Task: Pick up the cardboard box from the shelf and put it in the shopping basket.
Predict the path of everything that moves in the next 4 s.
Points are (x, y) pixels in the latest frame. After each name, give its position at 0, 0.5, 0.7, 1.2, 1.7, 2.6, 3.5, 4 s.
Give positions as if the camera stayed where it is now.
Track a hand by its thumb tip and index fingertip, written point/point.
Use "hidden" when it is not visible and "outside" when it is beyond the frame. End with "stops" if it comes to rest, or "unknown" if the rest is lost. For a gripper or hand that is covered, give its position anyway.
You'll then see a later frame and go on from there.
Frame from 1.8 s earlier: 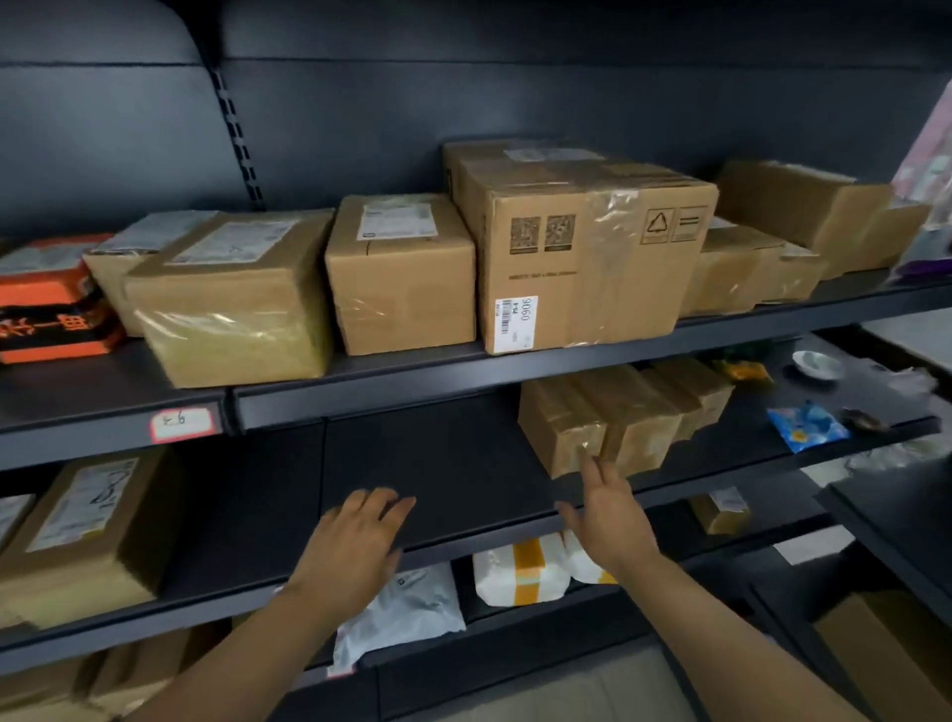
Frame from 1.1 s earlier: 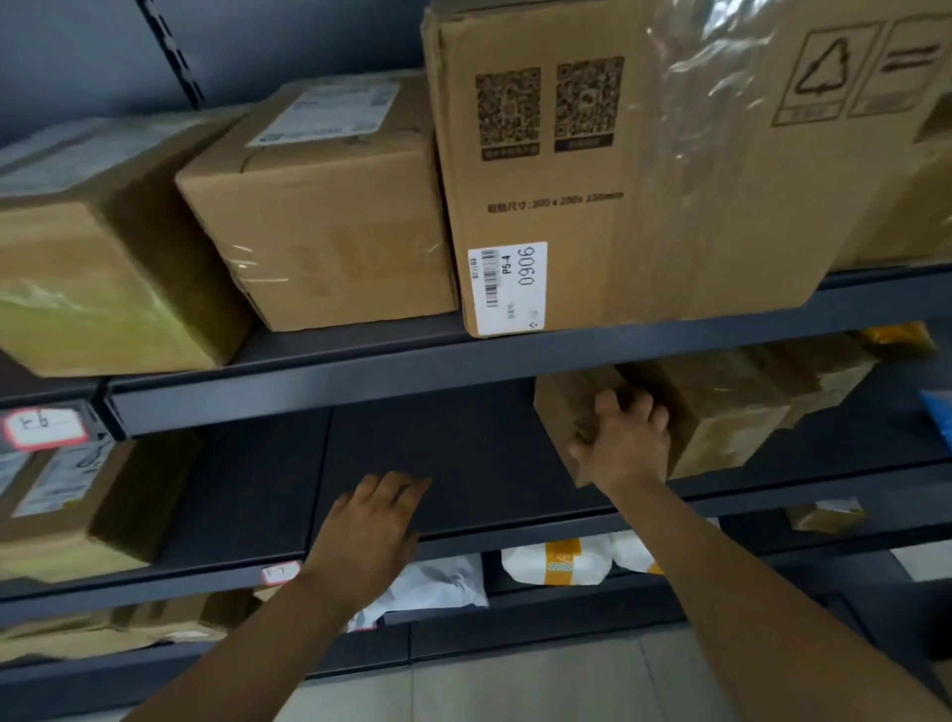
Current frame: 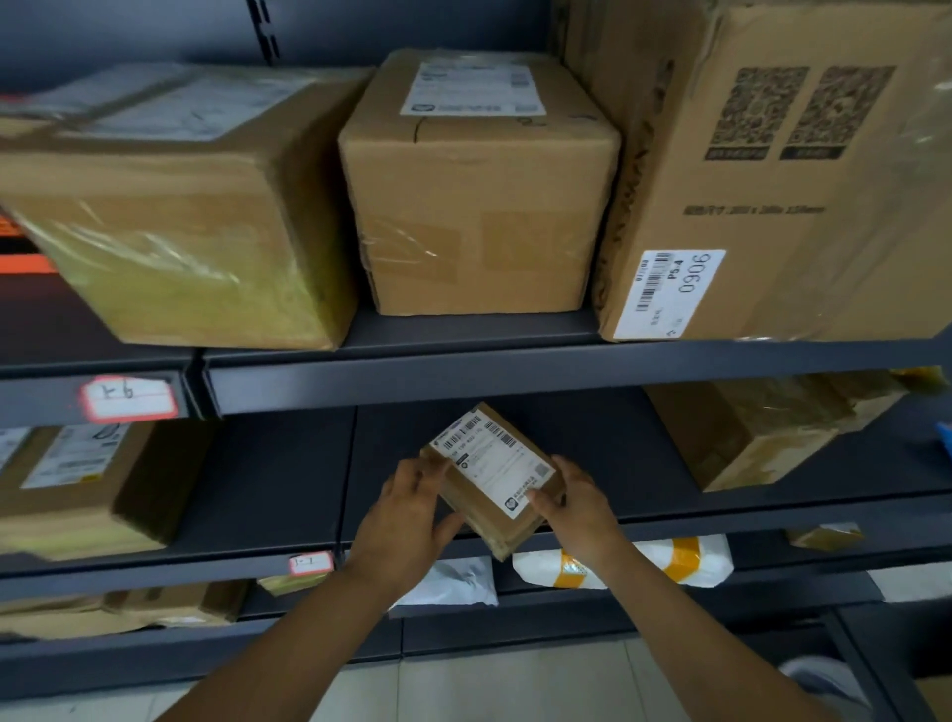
small taped cardboard box with white label: (491, 476) (371, 473) (368, 471) (383, 468) stops
larger cardboard box with red-bordered sticker: (741, 429) (741, 429) (741, 429) (741, 429) (743, 419) (598, 446) (673, 556) outside
left hand: (464, 507)/(448, 446) (360, 527)/(371, 474) (345, 508)/(364, 460) (439, 543)/(452, 484) (506, 542)/(526, 490) (599, 516)/(594, 451) (626, 614)/(622, 518) outside
right hand: (531, 486)/(543, 457) (383, 516)/(397, 482) (411, 506)/(433, 460) (640, 470)/(658, 428) (728, 434)/(824, 397) (627, 474)/(664, 454) (646, 665)/(712, 615) outside

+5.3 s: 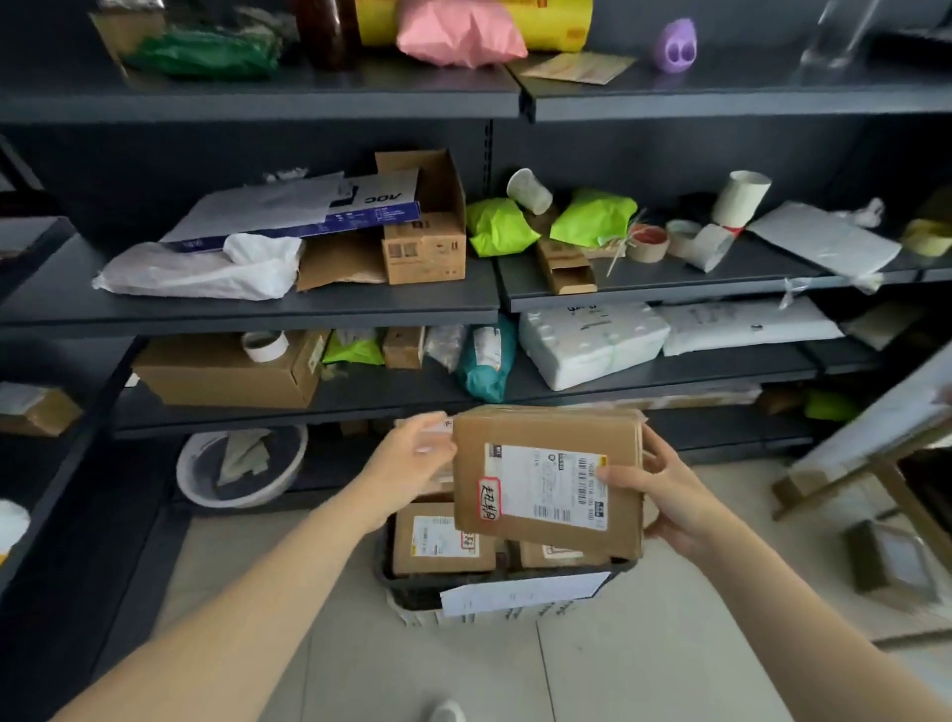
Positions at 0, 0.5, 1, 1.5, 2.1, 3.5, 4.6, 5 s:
larger cardboard box with red-bordered sticker: (549, 481) (493, 488) (448, 503) (444, 498) hidden hidden hidden hidden
left hand: (456, 440)/(447, 408) (456, 487)/(443, 466) (413, 516)/(394, 483) (384, 499)/(379, 466) outside outside outside outside
right hand: (590, 482)/(620, 422) (522, 470)/(541, 456) (481, 512)/(499, 491) (479, 494)/(485, 462) (224, 392)/(176, 348) outside outside outside

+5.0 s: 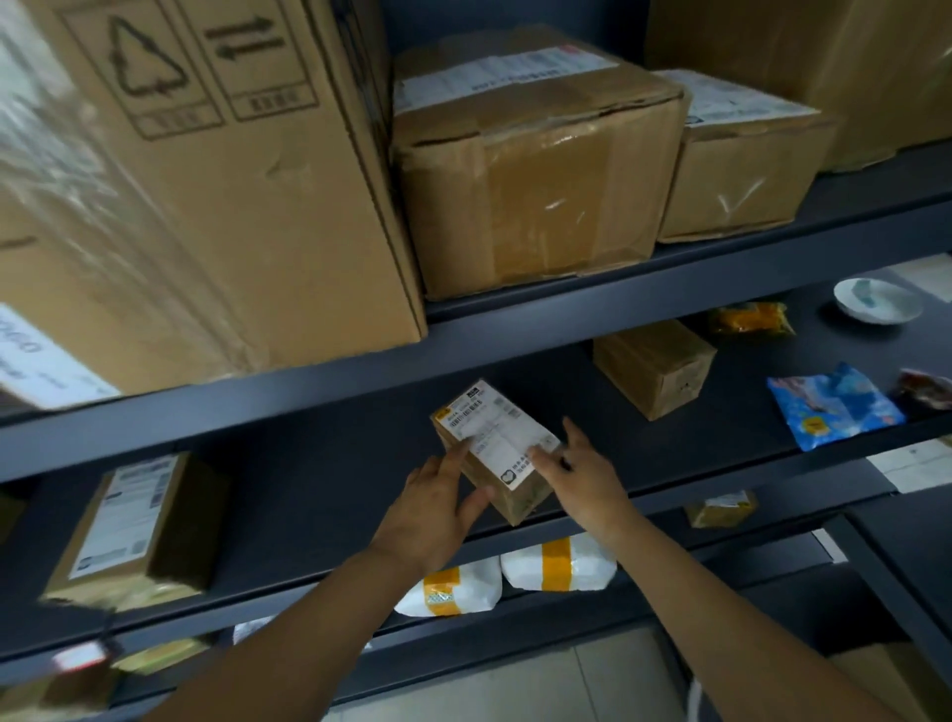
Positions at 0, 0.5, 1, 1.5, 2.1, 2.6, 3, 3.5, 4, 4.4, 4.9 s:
small narrow cardboard box with white label: (497, 448) (485, 436) (479, 419) (473, 421) (424, 445) (333, 472) (321, 479) (313, 480) stops
small cardboard box with white and yellow label: (654, 366) (654, 366) (654, 360) (606, 398) (552, 435) (483, 455) (453, 467) (430, 471) (413, 451) stops
left hand: (491, 483)/(468, 430) (474, 472)/(474, 416) (504, 494)/(522, 440) (498, 483)/(515, 437) (456, 473)/(470, 420) (332, 582)/(369, 500) (329, 581)/(322, 510) (309, 524)/(312, 465) (309, 530)/(310, 460) (359, 610)/(382, 552) (456, 658)/(484, 606)
right hand: (527, 445)/(562, 412) (538, 441)/(551, 427) (656, 378)/(741, 329) (604, 489)/(619, 403) (581, 479)/(601, 390) (526, 432)/(536, 370) (468, 447)/(495, 402) (428, 512)/(414, 447) (448, 490)/(429, 425) (548, 591)/(569, 512) (663, 683)/(705, 609)

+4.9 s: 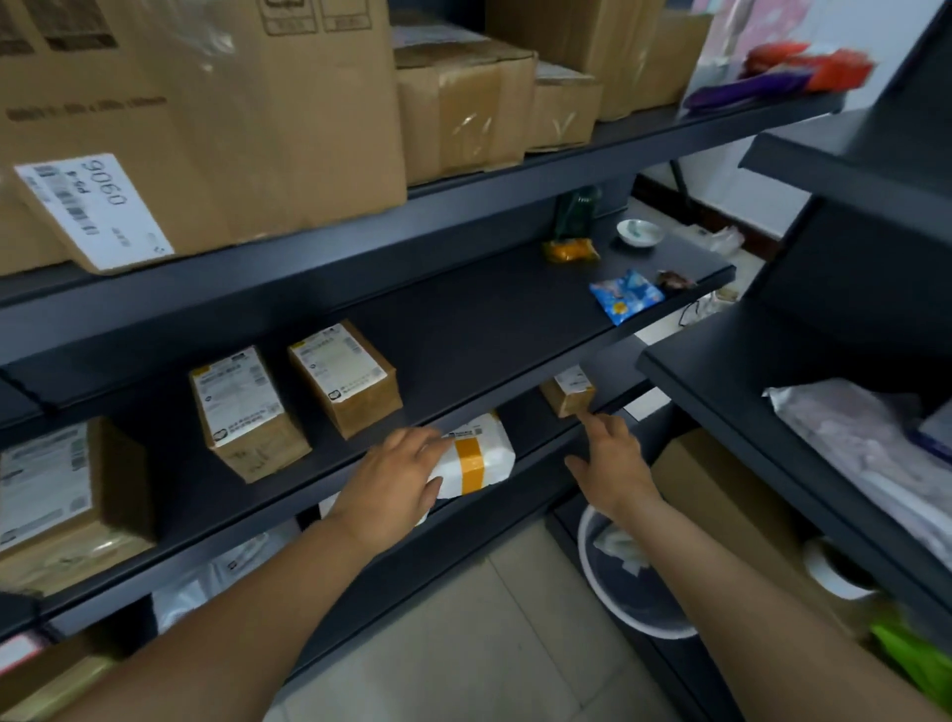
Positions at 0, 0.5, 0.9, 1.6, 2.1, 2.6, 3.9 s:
tiny cardboard box with white label: (567, 390) (567, 390) (567, 390) (564, 393) (542, 401) (516, 415) (523, 423)
white foam parcel with orange tape: (388, 494) (388, 494) (388, 494) (388, 494) (388, 494) (388, 494) (366, 494)
white foam parcel with orange tape: (469, 457) (469, 457) (469, 457) (466, 438) (465, 437) (456, 437) (468, 427)
left hand: (432, 488)/(445, 445) (498, 492)/(510, 449) (496, 460)/(502, 430) (506, 448)/(486, 409) (504, 448)/(484, 410) (496, 438)/(477, 404) (374, 485)/(330, 471)
right hand: (567, 451)/(582, 404) (602, 447)/(613, 409) (571, 444)/(580, 414) (556, 408)/(578, 380) (538, 413)/(552, 385) (504, 424)/(517, 395) (449, 484)/(448, 454)

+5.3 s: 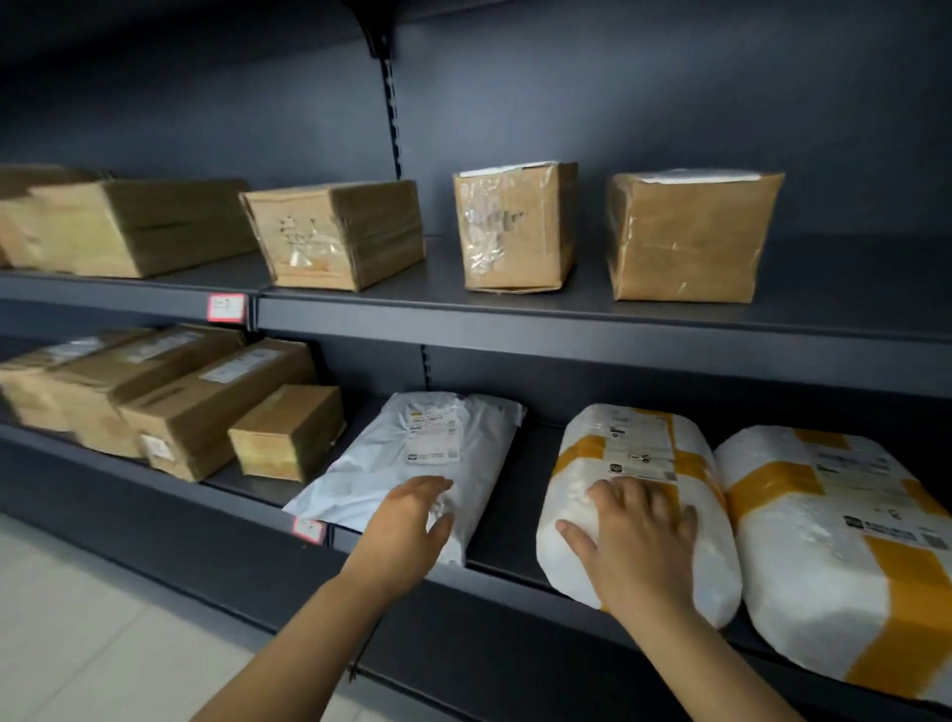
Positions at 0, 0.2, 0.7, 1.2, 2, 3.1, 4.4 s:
gray plastic mailer bag: (421, 464) (405, 468) (331, 445) (351, 446) (342, 446) (360, 448) (360, 448)
small cardboard box with red-bordered sticker: (287, 430) (287, 430) (287, 430) (287, 430) (310, 428) (321, 449) (152, 459)
left hand: (450, 507)/(453, 472) (414, 508)/(417, 474) (340, 467)/(352, 436) (330, 455)/(332, 447) (297, 436)/(290, 406) (275, 434)/(273, 413) outside/(73, 340)
right hand: (561, 511)/(590, 475) (539, 547)/(572, 510) (364, 499)/(370, 434) (390, 552)/(412, 500) (393, 483)/(409, 455) (289, 488)/(305, 443) (93, 410)/(191, 356)

